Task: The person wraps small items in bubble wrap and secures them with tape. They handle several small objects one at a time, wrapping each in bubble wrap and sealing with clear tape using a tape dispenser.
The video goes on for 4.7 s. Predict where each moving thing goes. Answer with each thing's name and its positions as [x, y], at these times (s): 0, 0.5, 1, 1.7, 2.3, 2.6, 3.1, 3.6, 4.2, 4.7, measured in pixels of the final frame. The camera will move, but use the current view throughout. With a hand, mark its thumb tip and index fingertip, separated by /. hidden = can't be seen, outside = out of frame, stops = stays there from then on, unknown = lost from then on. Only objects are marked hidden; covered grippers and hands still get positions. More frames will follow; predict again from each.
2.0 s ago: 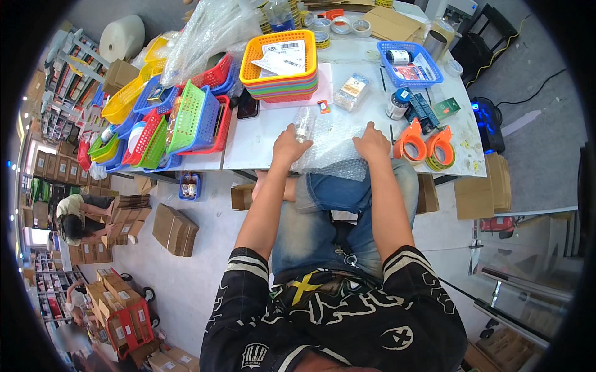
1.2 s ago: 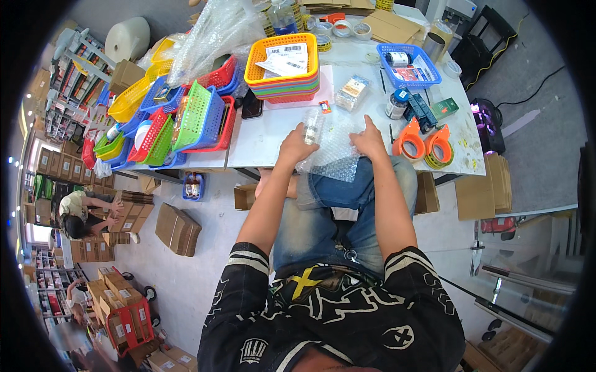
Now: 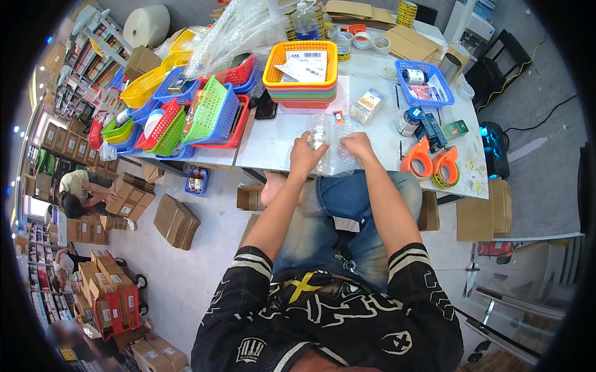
small clear bottle with white label: [319, 138] [326, 148] [329, 149] [332, 142] [332, 140] [334, 141] [334, 142] [336, 142] [325, 150] [328, 150]
orange dispenser with clear tape: [417, 161] [417, 161] [417, 161] [417, 161] [413, 155] [432, 155] [417, 150] [364, 137] [340, 151] [345, 160]
left hand: [325, 144]/[305, 132] [328, 145]/[314, 144] [328, 146]/[321, 148] [321, 157]/[323, 133] [326, 155]/[323, 134] [327, 156]/[324, 135] [329, 157]/[326, 138] [330, 159]/[325, 140] [329, 157]/[320, 138] [329, 159]/[324, 143]
right hand: [339, 138]/[342, 139] [334, 137]/[336, 139] [331, 146]/[334, 138] [367, 150]/[378, 140] [409, 161]/[417, 158] [451, 159]/[440, 151] [439, 143]/[421, 141] [380, 116]/[369, 120] [343, 140]/[343, 128] [347, 153]/[346, 140]

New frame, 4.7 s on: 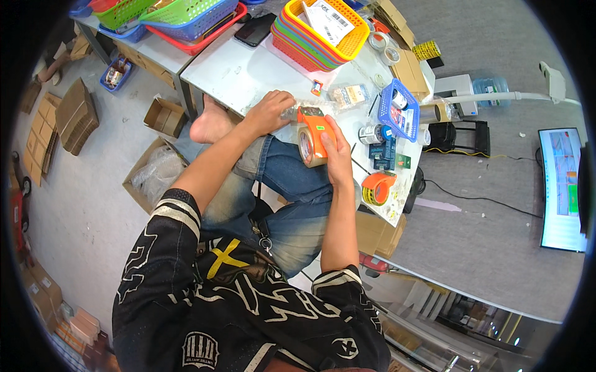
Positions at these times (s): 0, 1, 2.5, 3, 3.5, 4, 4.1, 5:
small clear bottle with white label: [292, 112] [304, 109] [288, 111] [292, 109] [306, 112] [305, 110] stops
short bubble wrap sheet: [295, 111] [309, 109] [288, 111] [298, 107] [311, 111] [309, 109] stops
orange dispenser with clear tape: [315, 137] [317, 149] [313, 123] [315, 139] [319, 153] [316, 149] [322, 148] [339, 132]
right hand: [322, 132]/[324, 117] [326, 130]/[319, 126] [324, 111]/[319, 102] [325, 130]/[321, 117] [326, 138]/[319, 130] [329, 128]/[320, 128] [335, 129]/[325, 129] [326, 135]/[338, 120]

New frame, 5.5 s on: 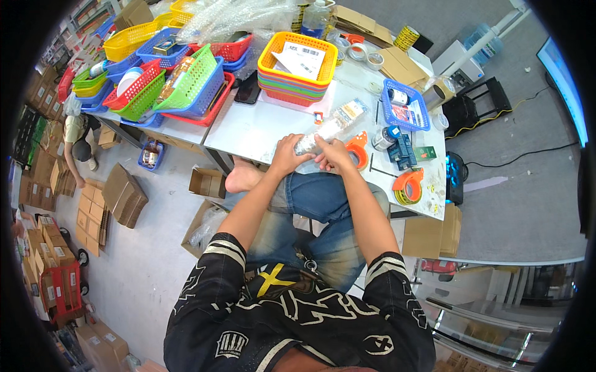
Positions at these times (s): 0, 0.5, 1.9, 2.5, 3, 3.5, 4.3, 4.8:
small clear bottle with white label: [315, 139] [341, 113] [327, 111] stops
short bubble wrap sheet: [319, 137] [345, 113] [328, 110] stops
long bubble wrap sheet: hidden hidden hidden hidden [220, 9] [283, 107] [306, 122] [289, 123]
narrow bubble wrap strip: hidden hidden hidden hidden hidden [232, 111] [241, 81] [199, 42]
left hand: [312, 157]/[302, 136] [309, 154]/[297, 128] [298, 153]/[300, 141] [211, 29]/[190, 17] [177, 19]/[182, 17] [285, 156]/[284, 150] [228, 73]/[234, 77] outside
right hand: [314, 137]/[322, 147] [355, 106]/[359, 110] [308, 145]/[309, 143] [300, 158]/[299, 152] [296, 159]/[298, 154] [307, 133]/[291, 126] [322, 144]/[316, 141] [292, 176]/[287, 171]

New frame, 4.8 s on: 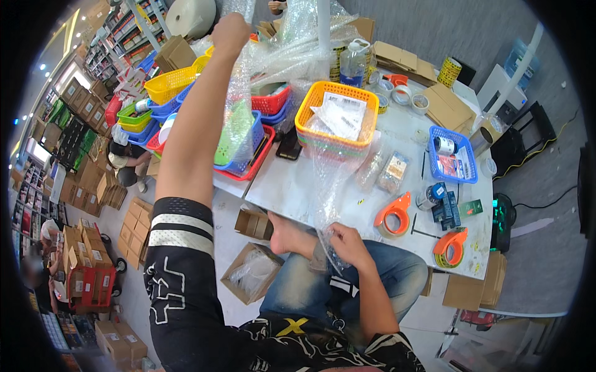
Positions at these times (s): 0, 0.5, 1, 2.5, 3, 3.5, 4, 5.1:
orange dispenser with clear tape: [393, 218] [393, 218] [393, 218] [397, 213] [405, 193] [409, 190] [415, 184] hidden
long bubble wrap sheet: [333, 181] [334, 179] [332, 182] [330, 210] [328, 216] [331, 223] [352, 202] [352, 206]
narrow bubble wrap strip: [238, 93] [266, 39] [278, 28] hidden hidden hidden hidden hidden
dark bottle with blue cap: [430, 195] [430, 195] [430, 195] [430, 195] [430, 195] [430, 195] [430, 195] [408, 189]
left hand: [245, 23]/[236, 20] [278, 48]/[256, 34] [263, 33]/[255, 31] [293, 178]/[301, 175] [290, 185]/[300, 183] [288, 189]/[298, 182] [296, 192]/[300, 191] [300, 178]/[288, 171]
right hand: [332, 237]/[328, 231] [334, 238]/[330, 232] [330, 242]/[328, 234] [377, 225]/[387, 219] [390, 206]/[394, 200] [362, 228]/[375, 211] [402, 204]/[407, 192] [425, 177]/[420, 175]

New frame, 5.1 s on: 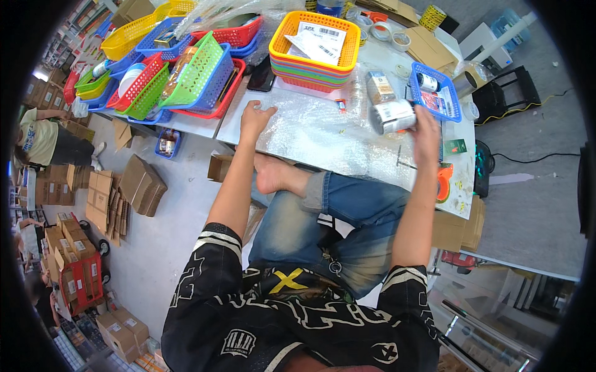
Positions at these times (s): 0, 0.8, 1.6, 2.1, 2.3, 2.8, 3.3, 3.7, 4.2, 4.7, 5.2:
long bubble wrap sheet: [331, 138] [340, 144] [337, 141] [340, 144] [337, 143] [339, 143] [342, 142] [345, 143] [348, 143] [343, 141] [336, 141]
dark bottle with blue cap: [395, 116] [277, 124] [270, 121] [270, 122] [266, 123] [272, 122] [288, 126] [289, 129] [297, 130] [287, 129] [275, 129]
left hand: [273, 112]/[259, 106] [264, 120]/[259, 105] [261, 116]/[260, 104] [257, 119]/[261, 113] [255, 123]/[260, 115] [261, 121]/[266, 114] [287, 126]/[282, 109] [288, 132]/[279, 112] [292, 131]/[286, 119] [283, 131]/[277, 120] [269, 133]/[264, 123]
right hand: [411, 106]/[405, 104] [281, 116]/[301, 107] [270, 116]/[282, 114] [267, 119]/[280, 115] [266, 119]/[279, 117] [272, 121]/[287, 117] [293, 121]/[304, 121] [298, 128]/[306, 127] [304, 128]/[307, 131] [298, 130]/[303, 123] [293, 124]/[302, 115]

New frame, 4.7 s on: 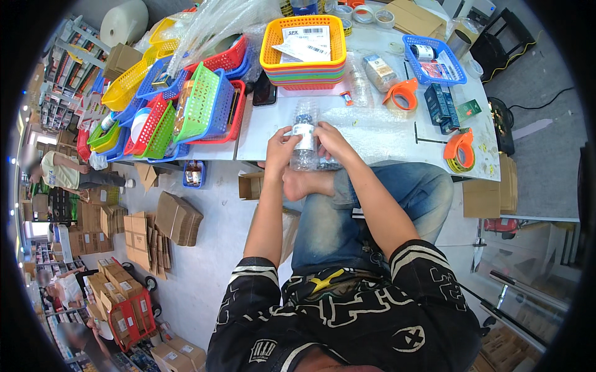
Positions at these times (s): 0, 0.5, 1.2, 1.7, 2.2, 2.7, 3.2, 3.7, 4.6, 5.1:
long bubble wrap sheet: [361, 133] [354, 134] [355, 136] [358, 137] [355, 135] [354, 140] [341, 145] [344, 137] [344, 126] [348, 142]
dark bottle with blue cap: [304, 134] [292, 137] [290, 137] [306, 135] [310, 140] [308, 142] [309, 134] [337, 138] [343, 134] [349, 143]
left hand: [300, 136]/[293, 128] [287, 141]/[281, 133] [283, 141]/[279, 134] [303, 138]/[292, 128] [298, 111]/[300, 117] [308, 138]/[301, 135] [314, 137]/[295, 124] [335, 139]/[324, 130] [324, 143]/[327, 131] [331, 147]/[350, 127]
right hand: [315, 132]/[319, 124] [308, 128]/[316, 116] [305, 118]/[305, 120] [316, 132]/[318, 129] [307, 141]/[321, 134] [317, 134]/[322, 131] [326, 116]/[327, 112] [345, 136]/[353, 130] [335, 148]/[356, 134] [347, 145]/[357, 123]

